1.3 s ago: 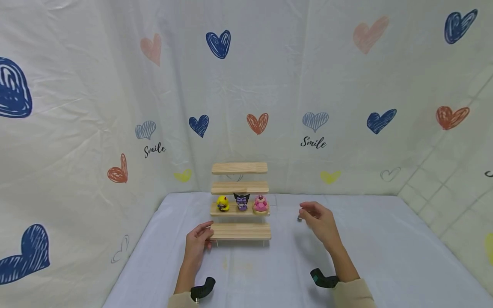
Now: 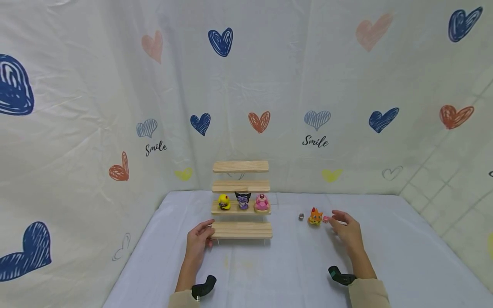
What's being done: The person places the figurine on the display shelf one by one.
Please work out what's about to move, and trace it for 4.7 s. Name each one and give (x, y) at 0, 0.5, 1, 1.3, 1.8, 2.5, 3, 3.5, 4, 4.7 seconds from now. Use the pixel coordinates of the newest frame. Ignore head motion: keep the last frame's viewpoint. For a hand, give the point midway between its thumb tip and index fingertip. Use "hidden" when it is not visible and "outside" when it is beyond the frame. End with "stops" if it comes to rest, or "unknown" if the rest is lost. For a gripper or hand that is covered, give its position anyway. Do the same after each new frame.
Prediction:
small pink figurine: (326, 219) (326, 219) (326, 218) (326, 218) (328, 217) (328, 214) (326, 209) (319, 206) (307, 206) (281, 212)
right hand: (339, 216) (335, 216) (334, 218) (334, 218) (334, 216) (334, 212) (333, 208) (325, 205) (313, 204) (287, 212)

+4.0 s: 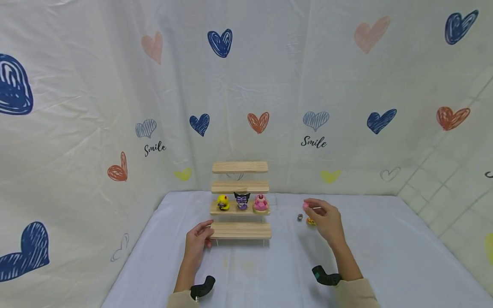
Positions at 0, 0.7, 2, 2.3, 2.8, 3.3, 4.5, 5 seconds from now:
small pink figurine: (306, 206) (280, 212) (232, 228) (227, 228) (223, 227) stops
right hand: (312, 205) (286, 212) (236, 229) (231, 228) (227, 226) (226, 226) (227, 226) (240, 235)

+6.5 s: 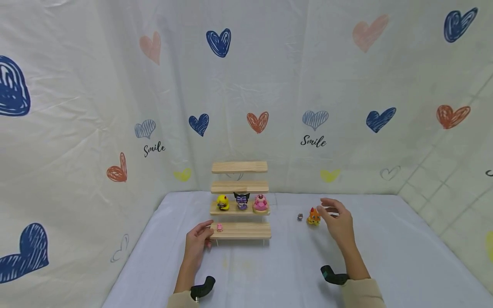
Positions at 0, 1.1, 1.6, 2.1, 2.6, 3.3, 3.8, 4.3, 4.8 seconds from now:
orange fox figurine: (313, 217) (314, 216) (314, 216) (316, 214) (316, 209) (309, 206) (298, 207) (282, 211) (265, 220)
right hand: (327, 203) (321, 217) (323, 217) (325, 213) (323, 208) (317, 204) (304, 206) (289, 211) (272, 221)

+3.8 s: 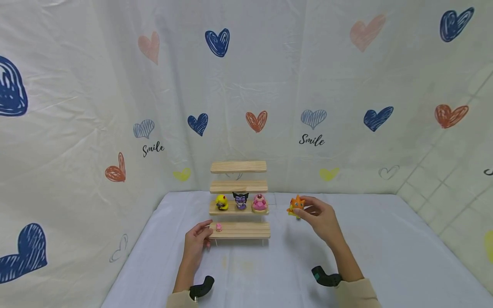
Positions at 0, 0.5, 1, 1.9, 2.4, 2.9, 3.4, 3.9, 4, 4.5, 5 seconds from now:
orange fox figurine: (297, 206) (281, 210) (264, 220) (242, 229) (239, 225) stops
right hand: (303, 205) (288, 210) (271, 220) (247, 230) (243, 224) (242, 224) (242, 225) (244, 225) (246, 225) (268, 231) (300, 216)

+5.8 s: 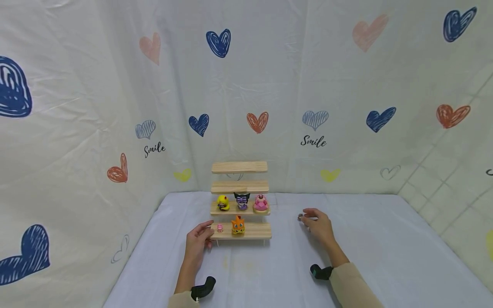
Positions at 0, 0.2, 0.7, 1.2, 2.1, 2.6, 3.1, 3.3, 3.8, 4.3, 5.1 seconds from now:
tiny gray figurine: (300, 217) (300, 217) (301, 215) (301, 215) (302, 214) (296, 211) (285, 209) (280, 210) (270, 216) (263, 222) (261, 226)
right hand: (310, 216) (309, 216) (308, 217) (308, 217) (308, 214) (302, 211) (290, 210) (286, 210) (275, 216) (268, 222) (266, 227)

